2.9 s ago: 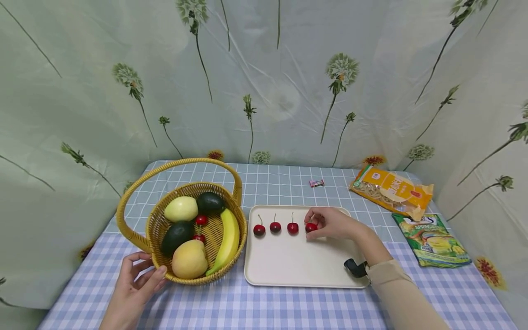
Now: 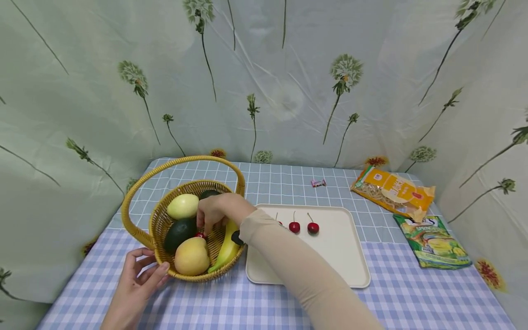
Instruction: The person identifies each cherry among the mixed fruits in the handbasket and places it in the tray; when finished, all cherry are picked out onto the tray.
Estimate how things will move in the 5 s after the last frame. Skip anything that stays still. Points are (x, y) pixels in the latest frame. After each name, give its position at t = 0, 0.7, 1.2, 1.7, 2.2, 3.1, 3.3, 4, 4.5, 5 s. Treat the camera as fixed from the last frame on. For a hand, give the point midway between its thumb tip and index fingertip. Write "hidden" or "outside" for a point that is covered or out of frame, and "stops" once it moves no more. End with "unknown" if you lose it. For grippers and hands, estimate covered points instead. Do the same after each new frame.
red cherry: (201, 237) (200, 235) (200, 234) (199, 232) (210, 225) (290, 207) (310, 210) (330, 225) stops
right hand: (198, 235) (201, 238) (199, 238) (200, 234) (208, 227) (291, 212) (310, 216) (330, 230) stops

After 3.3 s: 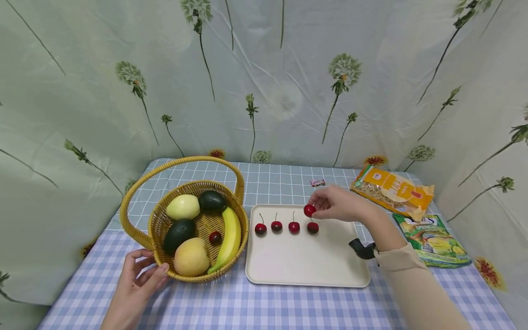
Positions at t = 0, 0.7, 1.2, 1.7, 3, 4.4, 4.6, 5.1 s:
red cherry: (309, 210) (330, 225) (330, 227) (328, 228) hidden (329, 226) stops
right hand: (309, 215) (329, 230) (329, 232) (328, 231) (253, 223) (200, 241) (203, 244) (208, 243)

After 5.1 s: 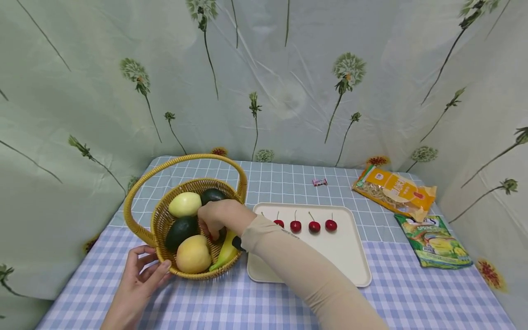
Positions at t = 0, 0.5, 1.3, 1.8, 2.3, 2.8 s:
red cherry: hidden hidden (217, 222) (282, 212) (341, 220) (347, 226)
right hand: (210, 241) (212, 242) (211, 226) (277, 215) (335, 223) (342, 228)

